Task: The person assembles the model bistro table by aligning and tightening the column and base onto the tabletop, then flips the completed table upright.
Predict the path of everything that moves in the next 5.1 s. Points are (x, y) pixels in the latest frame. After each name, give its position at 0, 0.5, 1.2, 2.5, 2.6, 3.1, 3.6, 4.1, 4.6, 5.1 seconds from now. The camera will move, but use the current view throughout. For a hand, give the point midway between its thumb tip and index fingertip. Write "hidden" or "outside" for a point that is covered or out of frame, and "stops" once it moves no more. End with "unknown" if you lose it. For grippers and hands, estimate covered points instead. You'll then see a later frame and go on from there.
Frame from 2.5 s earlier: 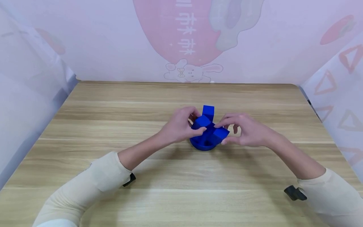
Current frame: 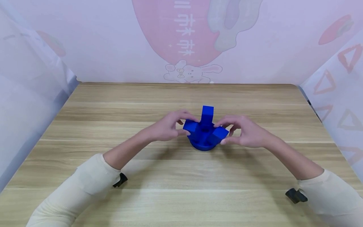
blue table leg: (192, 129) (192, 126) (195, 125) (201, 130) (201, 132) (200, 133) (194, 133) (193, 130) stops

